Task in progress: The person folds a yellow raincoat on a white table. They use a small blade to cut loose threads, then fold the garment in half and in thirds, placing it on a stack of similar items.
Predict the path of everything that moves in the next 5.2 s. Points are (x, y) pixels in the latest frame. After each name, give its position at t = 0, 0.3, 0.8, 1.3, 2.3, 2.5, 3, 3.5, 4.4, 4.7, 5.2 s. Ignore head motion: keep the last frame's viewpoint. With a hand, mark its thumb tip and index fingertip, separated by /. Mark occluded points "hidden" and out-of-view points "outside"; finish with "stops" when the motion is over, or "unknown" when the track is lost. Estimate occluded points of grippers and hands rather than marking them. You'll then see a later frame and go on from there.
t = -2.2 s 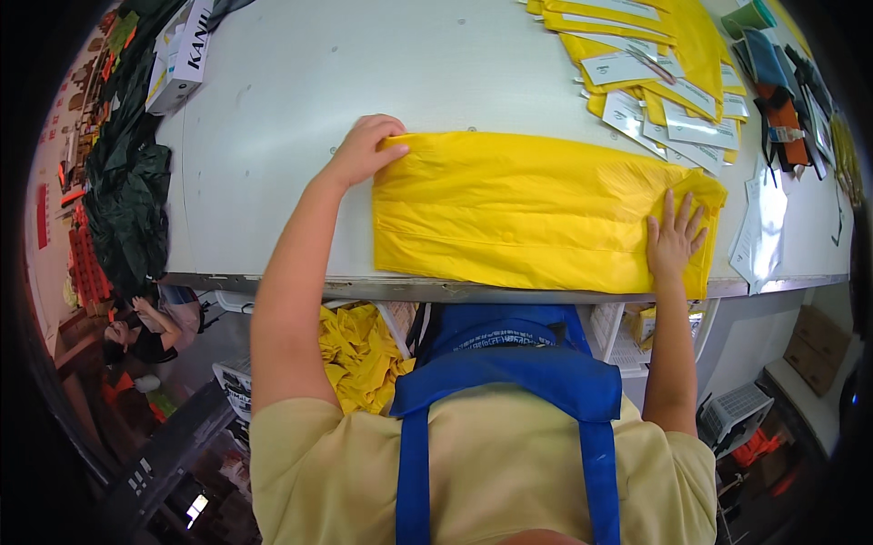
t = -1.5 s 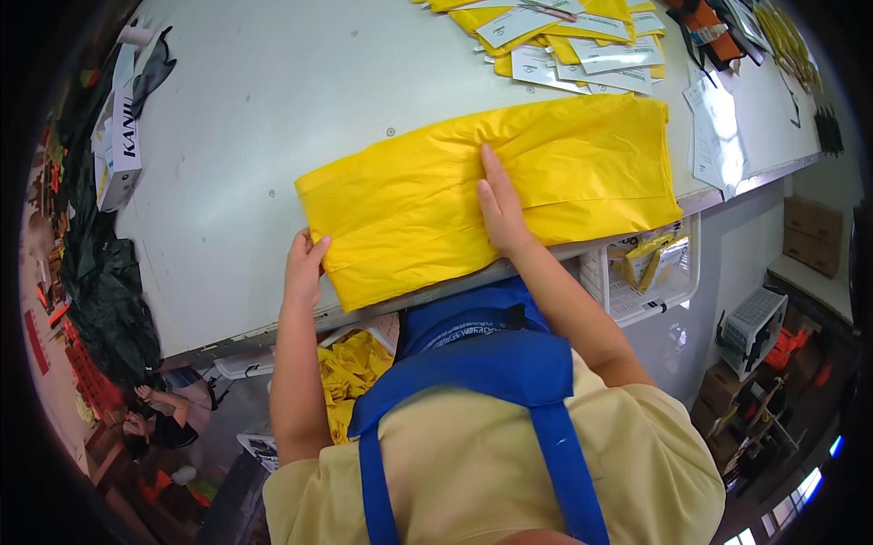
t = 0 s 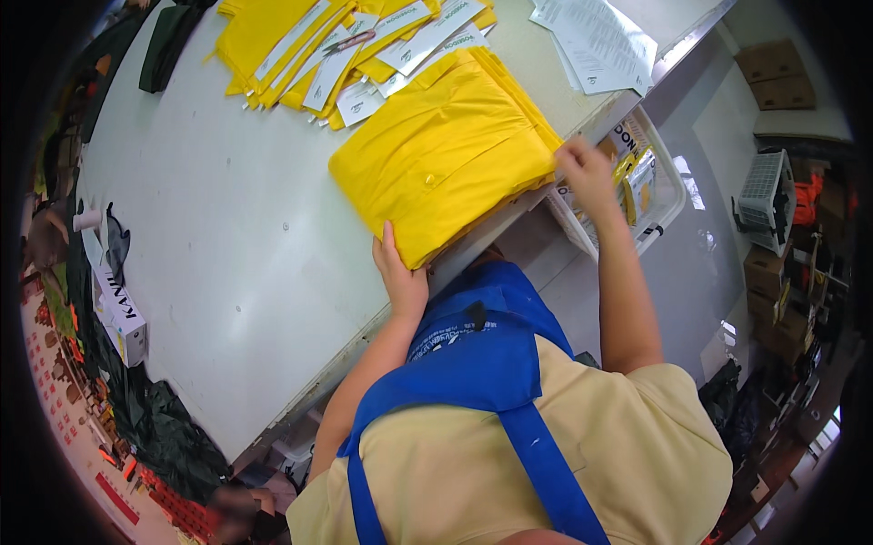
yellow raincoat: (443, 154) (436, 154) (436, 158) (433, 162) (401, 200) (399, 200) (404, 215) (396, 229) (428, 168) (395, 149) (380, 189)
yellow pouch with white label: hidden hidden hidden hidden hidden hidden hidden hidden (276, 108) (317, 241) (306, 252)
yellow pouch with white label: hidden hidden hidden hidden hidden hidden hidden hidden (244, 147) (270, 313) (230, 374)
left hand: (420, 257)/(387, 223) (412, 253)/(385, 223) (398, 243)/(377, 224) (388, 244)/(378, 236) (394, 249)/(398, 236) (390, 251)/(401, 235) (420, 256)/(421, 243) (442, 241)/(452, 228) (260, 168)/(256, 169) (352, 302)/(335, 307) (338, 284)/(334, 271)
right hand: (552, 162)/(553, 162) (523, 147)/(548, 136) (514, 151)/(528, 157) (525, 165)/(535, 174) (447, 140)/(460, 121) (441, 148)/(453, 141) (449, 185)/(430, 153) (455, 284)/(428, 212) (480, 203)/(472, 146) (448, 184)/(433, 129) (428, 212)/(405, 164)

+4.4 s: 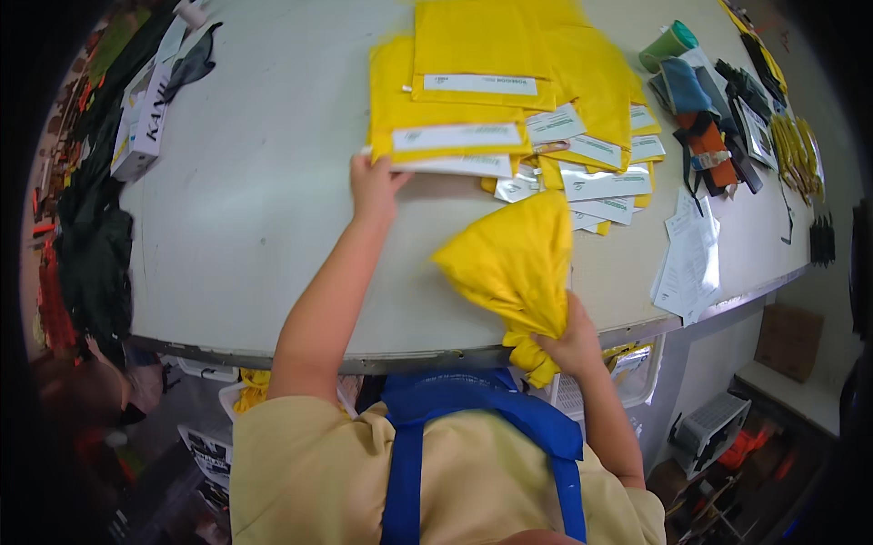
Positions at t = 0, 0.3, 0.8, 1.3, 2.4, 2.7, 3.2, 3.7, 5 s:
yellow raincoat: (522, 279) (521, 254) (479, 266) (425, 315) (418, 332) (444, 361) (428, 319) (444, 309) (409, 344)
yellow pouch with white label: (447, 116) (383, 252) (367, 254) (356, 250) (298, 273) (331, 270) (369, 205) (408, 212) (370, 258)
yellow pouch with white label: (443, 163) (411, 317) (300, 212) stops
left hand: (391, 152)/(384, 147) (375, 326)/(353, 315) (373, 301)/(377, 288) (349, 294)/(363, 274) (387, 287)/(383, 269) (418, 313)/(417, 306) (367, 313)/(321, 282) (395, 322)/(387, 297) (377, 323)/(403, 302)
right hand: (540, 335)/(566, 290) (538, 314)/(559, 265) (502, 316)/(513, 265) (474, 344)/(465, 291) (437, 352)/(430, 290) (436, 334)/(437, 293) (425, 321)/(440, 262) (442, 274)/(458, 238) (401, 290)/(394, 266)

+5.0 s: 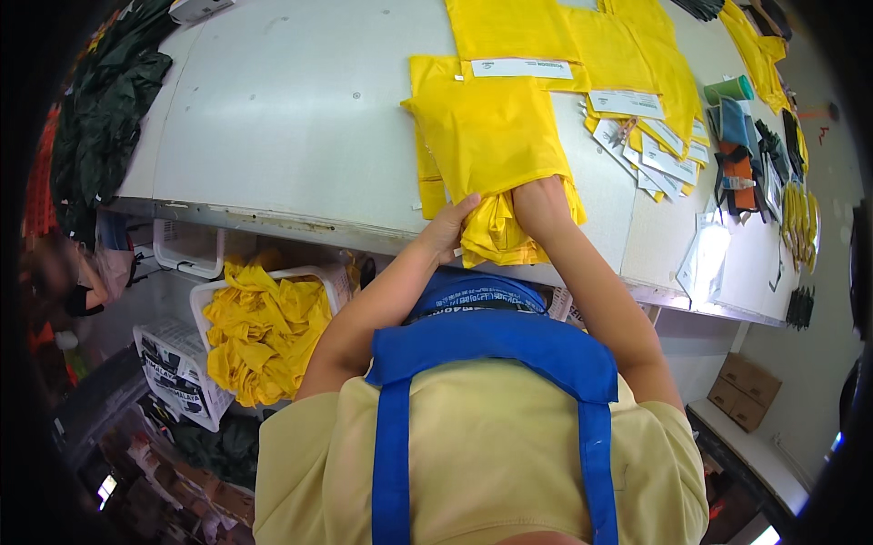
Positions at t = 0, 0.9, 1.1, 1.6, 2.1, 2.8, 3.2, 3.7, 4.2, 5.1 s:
yellow raincoat: (498, 232) (486, 248) (485, 241) (485, 251) (511, 241) (488, 166) (522, 192) (531, 208) (534, 225) (545, 222)
yellow pouch with white label: (491, 136) (486, 147) (481, 138) (487, 148) (497, 153) (540, 225) (557, 242) (571, 239) (577, 244) (581, 254)
left hand: (484, 195)/(497, 192) (479, 222)/(477, 190) (479, 223)/(474, 184) (477, 216)/(469, 197) (473, 238)/(480, 205) (473, 157)/(467, 152) (507, 196)/(494, 193) (517, 184)/(516, 185) (533, 199)/(539, 200) (525, 202)/(529, 195)

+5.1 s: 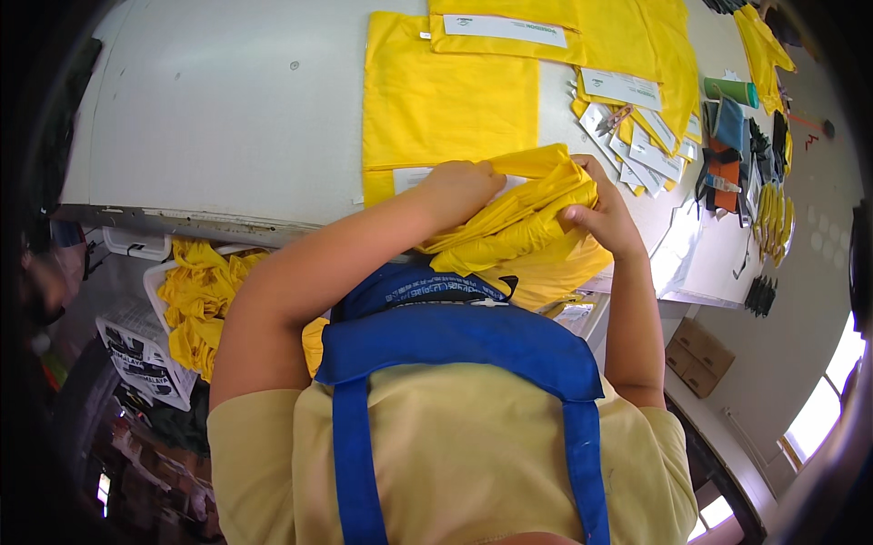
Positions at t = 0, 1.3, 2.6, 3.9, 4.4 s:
yellow raincoat: (516, 229) (483, 211) (509, 159) (498, 132) hidden
yellow pouch with white label: (552, 270) (547, 211) (544, 204) (535, 210) (538, 199)
left hand: (494, 199)/(498, 190) (444, 212)/(451, 203) (449, 223)/(445, 200) (471, 169)/(455, 147) (493, 169)/(485, 161)
right hand: (561, 208)/(556, 177) (489, 233)/(518, 194) (458, 223)/(464, 197) (464, 215)/(479, 150) (467, 205)/(477, 158)

